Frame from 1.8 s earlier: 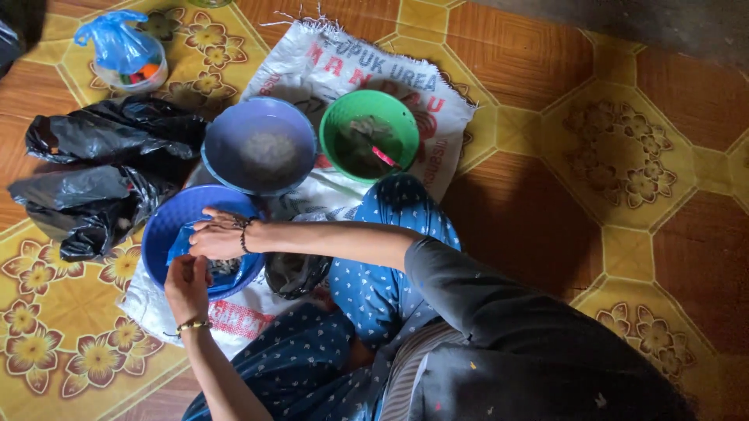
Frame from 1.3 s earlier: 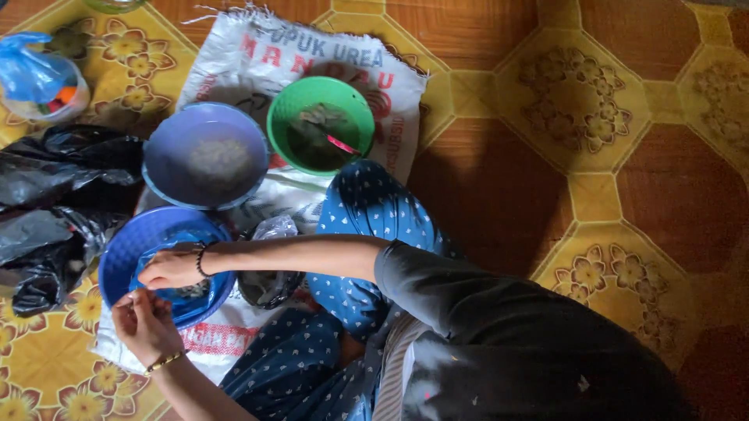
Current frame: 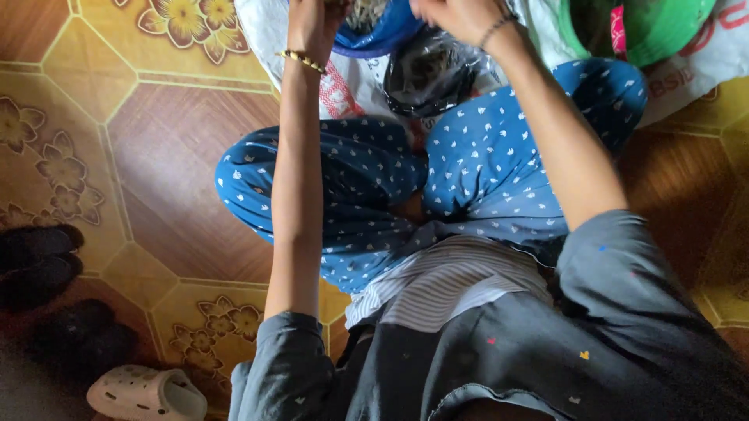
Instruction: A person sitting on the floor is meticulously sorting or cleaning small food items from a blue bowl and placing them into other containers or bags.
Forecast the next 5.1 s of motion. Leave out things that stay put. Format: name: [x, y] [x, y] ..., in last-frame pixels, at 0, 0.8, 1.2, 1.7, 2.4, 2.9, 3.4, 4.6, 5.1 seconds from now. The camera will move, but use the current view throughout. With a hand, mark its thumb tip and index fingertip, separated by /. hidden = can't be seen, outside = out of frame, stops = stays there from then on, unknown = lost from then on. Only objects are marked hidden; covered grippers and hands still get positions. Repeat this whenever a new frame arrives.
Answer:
small raw shrimp: hidden hidden hidden [359, 6] [356, 22] [374, 15] [370, 17] [340, 8] outside
left hand: outside [308, 10]/[311, 13] [308, 20]/[311, 19] [334, 25]/[337, 24] [350, 25]/[354, 23] [364, 15]/[366, 7] [363, 23]/[364, 20] [349, 4]/[351, 7] outside
right hand: [419, 19]/[421, 31] [384, 65]/[388, 67] [376, 51]/[378, 52] [371, 6]/[372, 4] [359, 25]/[359, 24] [377, 14]/[374, 11] outside/[375, 1] outside outside

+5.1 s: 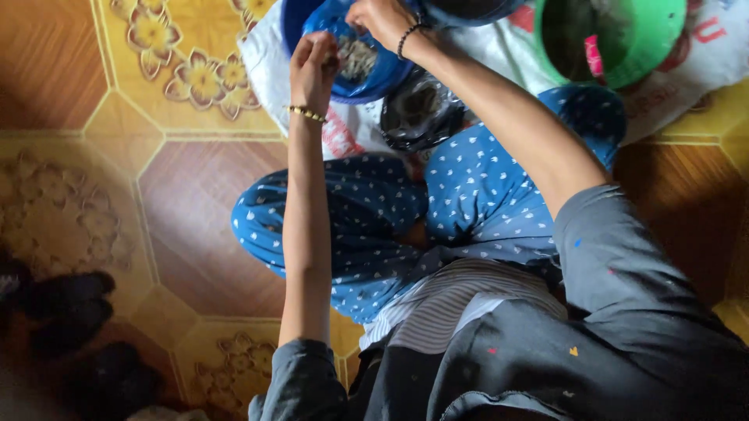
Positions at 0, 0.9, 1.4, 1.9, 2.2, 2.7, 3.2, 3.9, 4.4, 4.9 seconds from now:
small raw shrimp: hidden hidden [404, 86] [362, 52] [355, 47] [355, 49] [346, 40] [317, 33] hidden hidden
left hand: [320, 36]/[326, 38] [330, 35]/[336, 33] [343, 41]/[343, 40] [363, 54]/[361, 48] [359, 49]/[357, 47] [350, 44]/[349, 45] [347, 43]/[351, 45] [314, 34]/[323, 37] [316, 33]/[320, 41] [320, 38]/[324, 47]
right hand: [353, 13]/[352, 17] [427, 84]/[431, 89] [408, 76]/[409, 75] [367, 43]/[366, 42] [363, 40]/[363, 38] [367, 46]/[362, 48] [358, 52]/[358, 48] [355, 28]/[352, 31] [425, 99]/[424, 100] [420, 113]/[415, 116]

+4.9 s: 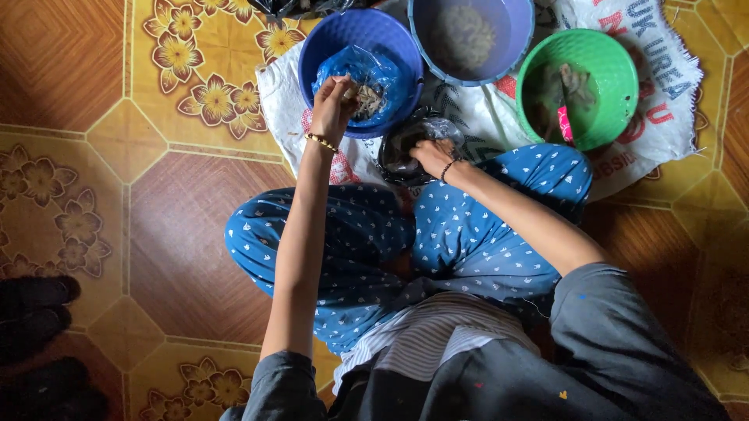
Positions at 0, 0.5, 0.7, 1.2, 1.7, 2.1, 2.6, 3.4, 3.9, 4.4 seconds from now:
small raw shrimp: hidden hidden hidden [415, 138] [398, 72] [376, 72] [379, 80] [353, 78] [369, 73] [371, 71]
left hand: [345, 76]/[348, 84] [347, 78]/[349, 85] [347, 78]/[349, 85] [350, 79]/[353, 81] [376, 85]/[377, 86] [370, 77]/[378, 78] [382, 85]/[381, 81] [360, 78]/[359, 77] [373, 83]/[373, 74] [365, 75]/[371, 77]
right hand: [422, 155]/[417, 156] [423, 145]/[416, 145] [420, 158]/[417, 158] [420, 136]/[420, 136] [408, 72]/[408, 70] [385, 73]/[385, 72] [391, 72]/[385, 74] [389, 63]/[388, 61] [380, 64]/[379, 60] [383, 74]/[382, 67]

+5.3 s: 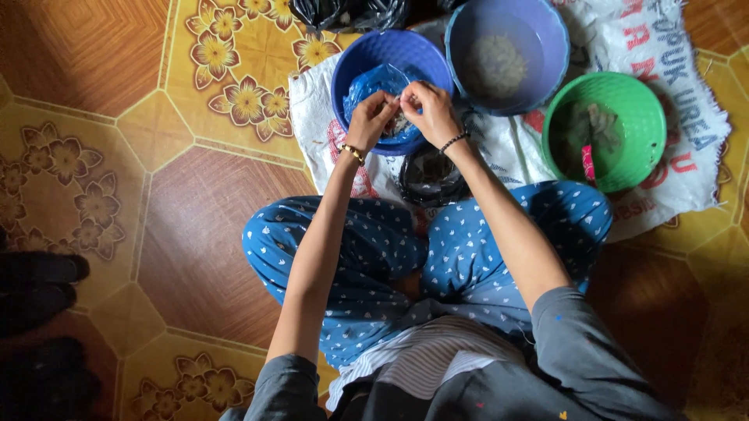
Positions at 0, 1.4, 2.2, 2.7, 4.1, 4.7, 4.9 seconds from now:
small raw shrimp: [398, 99] [371, 87] [384, 100] hidden hidden hidden hidden
left hand: [396, 102]/[398, 107] [379, 88]/[380, 94] [388, 110]/[385, 108] [381, 104]/[383, 102] [491, 64]/[488, 64] [435, 39]/[441, 27] [404, 71]/[419, 52]
right hand: [403, 104]/[405, 100] [417, 80]/[408, 76] [391, 98]/[394, 95] [389, 79]/[395, 77] [436, 170]/[432, 168] [431, 173]/[431, 175] [424, 165]/[429, 165]

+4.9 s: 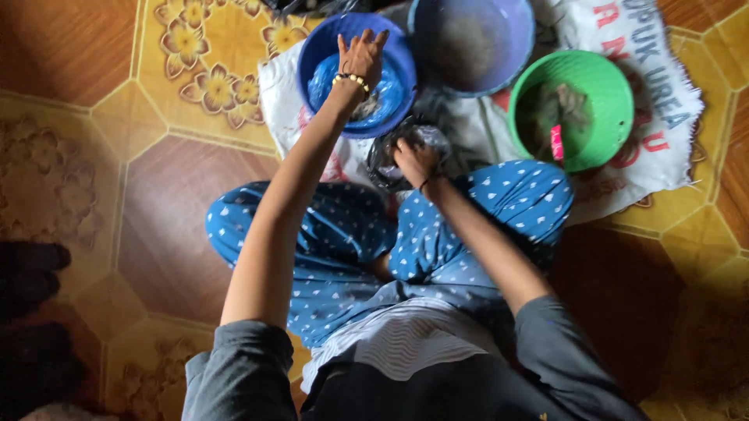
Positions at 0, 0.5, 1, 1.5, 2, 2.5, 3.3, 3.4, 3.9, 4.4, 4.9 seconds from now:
small raw shrimp: hidden hidden hidden hidden hidden [422, 132] [420, 121] [422, 120] [414, 109] [366, 37] [358, 39]
left hand: [372, 52]/[387, 32] [364, 88]/[374, 63] [372, 86]/[379, 64] [382, 79]/[387, 67] [380, 82]/[385, 69] [402, 102]/[408, 92] [418, 127]/[417, 107] [416, 131]/[418, 115] [412, 115]/[413, 107] [366, 49]/[366, 39] [357, 46]/[354, 40]
right hand: [395, 150]/[400, 150] [416, 151]/[411, 150] [418, 157]/[414, 156] [421, 133]/[418, 131] [423, 124]/[425, 132] [426, 123]/[422, 123] [430, 116]/[428, 119] [433, 113]/[430, 117] [423, 104]/[420, 108] [373, 42]/[374, 44] [359, 37]/[358, 39]

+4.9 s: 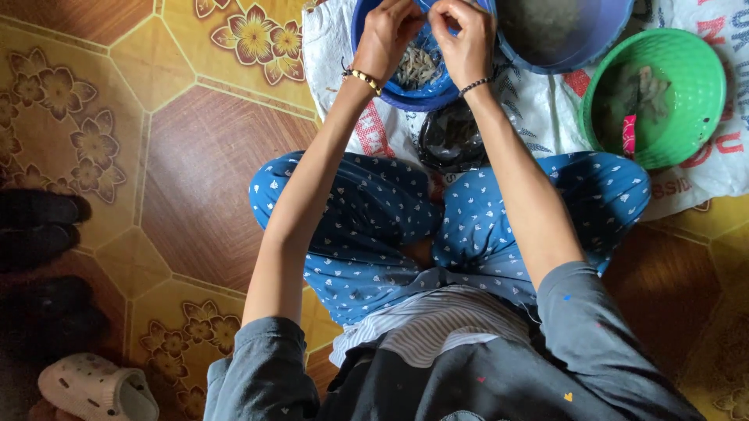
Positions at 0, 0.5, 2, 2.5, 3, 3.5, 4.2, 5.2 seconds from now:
small black plastic bag: [453, 137] [453, 137] [453, 137] [453, 137] [454, 134] [474, 125] [469, 123] [455, 125]
small raw shrimp: [425, 15] [419, 16] [390, 10] [396, 16] [396, 22] hidden hidden hidden
left hand: [420, 23]/[419, 15] [412, 16]/[412, 14] [396, 14]/[395, 15] [403, 20]/[402, 19] [402, 25]/[401, 25] [441, 90]/[457, 83] [439, 126]/[459, 119] [425, 125]/[424, 121]
right hand: [429, 13]/[428, 16] [429, 19]/[427, 21] [431, 32]/[416, 3] [460, 131]/[454, 132] [453, 149]/[449, 140] [487, 108]/[471, 94] [474, 147]/[468, 151] [449, 139]/[434, 127]

